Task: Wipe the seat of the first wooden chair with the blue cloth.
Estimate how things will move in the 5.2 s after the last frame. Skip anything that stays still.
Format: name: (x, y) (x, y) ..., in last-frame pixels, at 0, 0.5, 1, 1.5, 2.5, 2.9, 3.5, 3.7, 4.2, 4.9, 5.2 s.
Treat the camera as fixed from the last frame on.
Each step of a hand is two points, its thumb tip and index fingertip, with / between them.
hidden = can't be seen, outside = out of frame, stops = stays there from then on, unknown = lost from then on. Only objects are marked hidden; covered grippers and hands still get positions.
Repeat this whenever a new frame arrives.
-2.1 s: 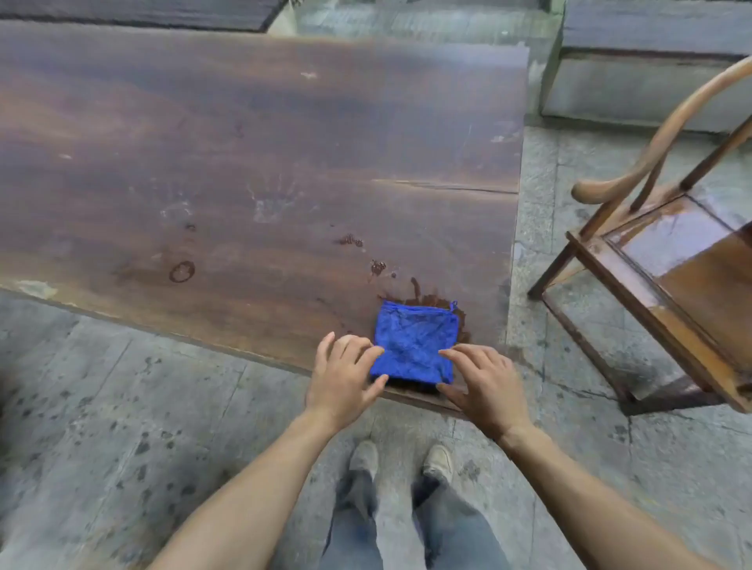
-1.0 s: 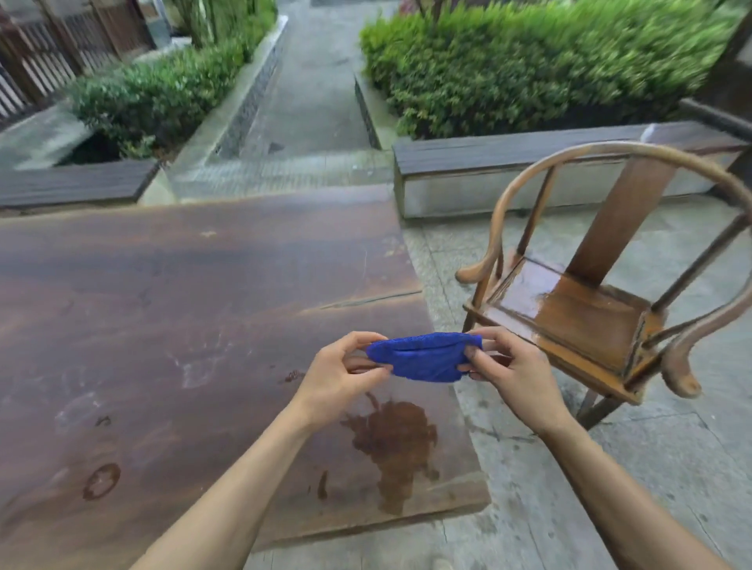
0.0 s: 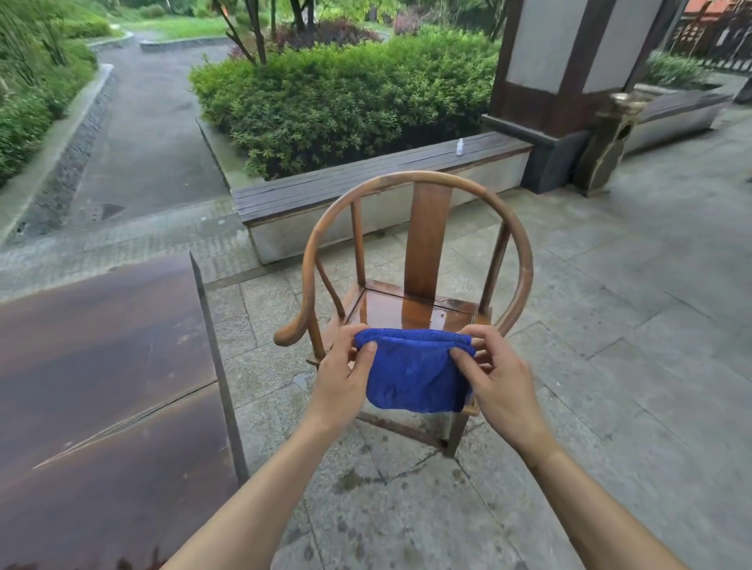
blue cloth: (414, 369) (366, 295) (361, 320) (363, 347) (379, 319) (363, 362) (411, 336) (362, 358) (410, 333) (374, 361) (423, 370)
left hand: (374, 337)/(377, 328) (338, 282)/(341, 274) (340, 309)/(340, 306) (359, 343)/(350, 333) (387, 327)/(393, 315) (378, 371)/(376, 356) (417, 347)/(427, 336) (372, 368)/(373, 353) (427, 333)/(426, 323) (387, 375)/(391, 360) (436, 382)/(446, 368)
right hand: (450, 346)/(454, 336) (390, 281)/(390, 271) (375, 309)/(374, 303) (376, 336)/(379, 331) (399, 334)/(403, 326) (439, 322)/(443, 315) (452, 315)/(448, 314) (453, 311)/(451, 310) (466, 329)/(471, 323) (480, 353)/(482, 354) (479, 358)/(474, 349)

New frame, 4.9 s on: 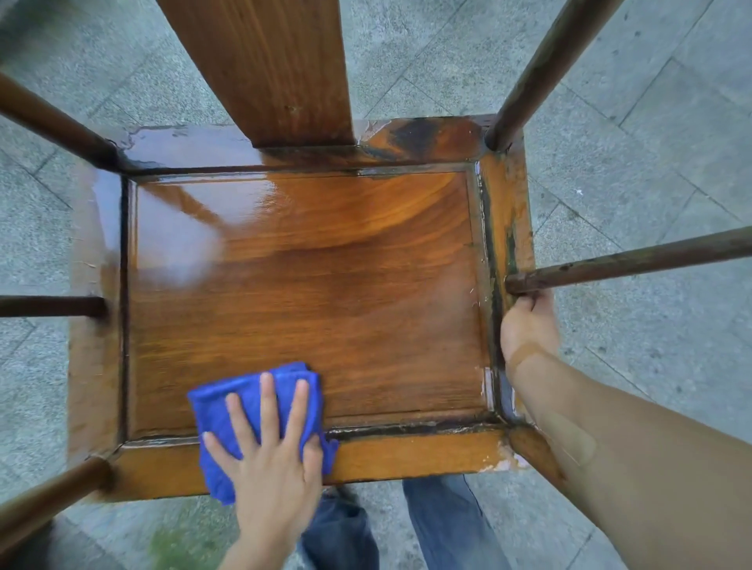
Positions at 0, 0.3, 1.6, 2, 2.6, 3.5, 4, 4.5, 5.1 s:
blue cloth: (259, 428) (396, 401) (243, 295) (463, 239) (387, 179) (274, 413) (471, 384) (163, 439) outside
left hand: (310, 445)/(303, 388) (439, 428)/(453, 373) (284, 298)/(287, 256) (490, 280)/(510, 235) (412, 200)/(427, 157) (282, 444)/(304, 381) (484, 440)/(506, 389) (229, 440)/(186, 399) (196, 563)/(251, 512)
right hand: (528, 295)/(523, 282) (521, 302)/(505, 280) (323, 330)/(326, 282) unknown

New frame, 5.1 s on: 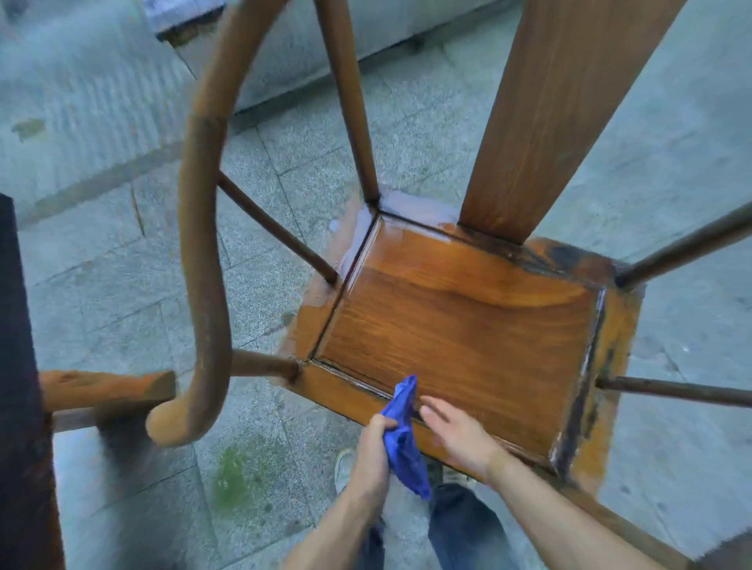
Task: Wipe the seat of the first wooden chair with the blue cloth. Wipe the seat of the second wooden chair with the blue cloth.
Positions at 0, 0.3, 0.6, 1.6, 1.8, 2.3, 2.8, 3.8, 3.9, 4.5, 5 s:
blue cloth: (404, 440) (372, 398) hidden hidden hidden hidden hidden hidden hidden outside outside
left hand: (401, 417)/(419, 414) (346, 370)/(406, 342) unknown
right hand: (421, 404)/(418, 391) (413, 378)/(411, 335) unknown

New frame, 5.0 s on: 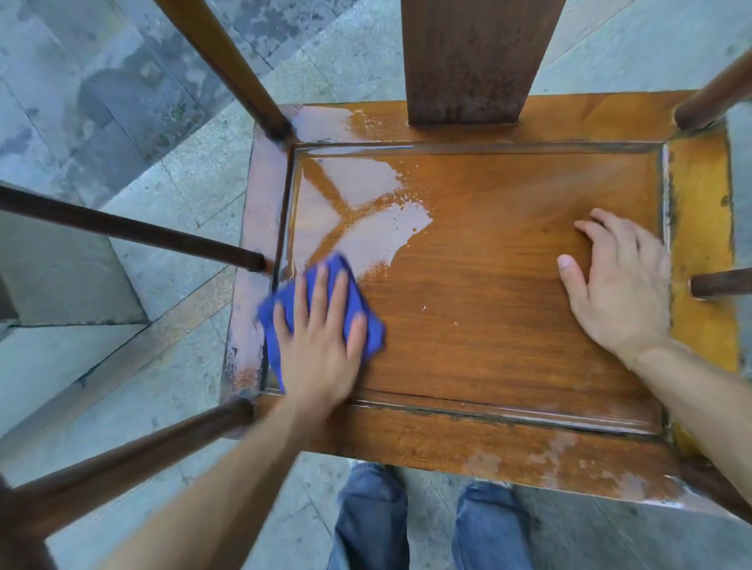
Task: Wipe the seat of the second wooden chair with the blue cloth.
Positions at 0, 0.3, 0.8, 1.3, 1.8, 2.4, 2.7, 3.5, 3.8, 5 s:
blue cloth: (318, 323) (378, 177) (312, 327) (495, 300) (478, 198) (416, 387) (335, 205) (279, 332) (308, 409) (495, 269)
left hand: (359, 299)/(340, 257) (414, 174)/(403, 136) (347, 311)/(336, 271) (529, 327)/(550, 284) (528, 187)/(521, 144) (423, 410)/(453, 376) (365, 199)/(357, 166) (317, 349)/(304, 310) (357, 421)/(349, 381) (567, 294)/(568, 253)
right hand: (569, 256)/(589, 225) (569, 252)/(588, 224) (568, 257)/(583, 226) (644, 224)/(640, 189) (629, 271)/(621, 227) (600, 240)/(588, 209) (596, 227)/(586, 206) (539, 235)/(545, 197) (518, 243)/(521, 198) (581, 221)/(561, 192)

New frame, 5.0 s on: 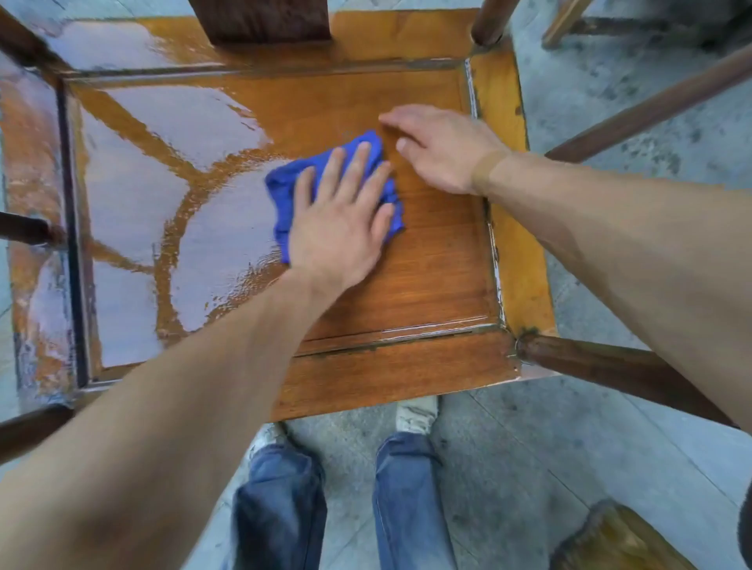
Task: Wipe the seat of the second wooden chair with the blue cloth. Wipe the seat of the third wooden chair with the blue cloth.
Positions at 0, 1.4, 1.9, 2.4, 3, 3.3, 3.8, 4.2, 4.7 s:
blue cloth: (334, 197) (128, 155) (406, 81) (433, 373) (153, 491) hidden hidden hidden hidden
left hand: (403, 211)/(399, 172) (179, 131)/(150, 98) (453, 92)/(453, 44) (421, 410)/(456, 399) (177, 502)/(183, 453) unknown
right hand: (400, 134)/(381, 110) (342, 174)/(345, 128) (450, 129)/(461, 74) (396, 135)/(395, 95) (332, 310)/(294, 182) unknown

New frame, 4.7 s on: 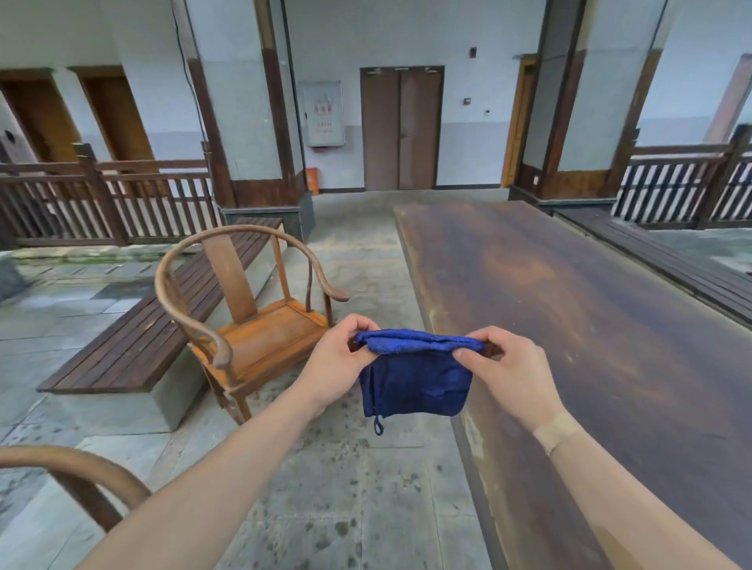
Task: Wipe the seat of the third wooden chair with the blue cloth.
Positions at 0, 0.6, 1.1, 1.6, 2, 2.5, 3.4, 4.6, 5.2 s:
blue cloth: (416, 374) (351, 283) (317, 259) (260, 239) (242, 266) (257, 331) (254, 354) (251, 371) (275, 352)
left hand: (381, 349)/(378, 340) (328, 281)/(332, 271) (294, 256)/(298, 251) (240, 237)/(243, 233) (227, 271)/(229, 266) (243, 338)/(243, 333) (264, 354)/(259, 346) (260, 370)/(247, 369) (288, 345)/(272, 346)
right hand: (460, 354)/(459, 353) (370, 263)/(369, 262) (325, 243)/(325, 240) (270, 227)/(270, 226) (251, 258)/(250, 257) (265, 325)/(263, 323) (268, 336)/(264, 332) (266, 333)/(263, 331) (270, 317)/(270, 318)

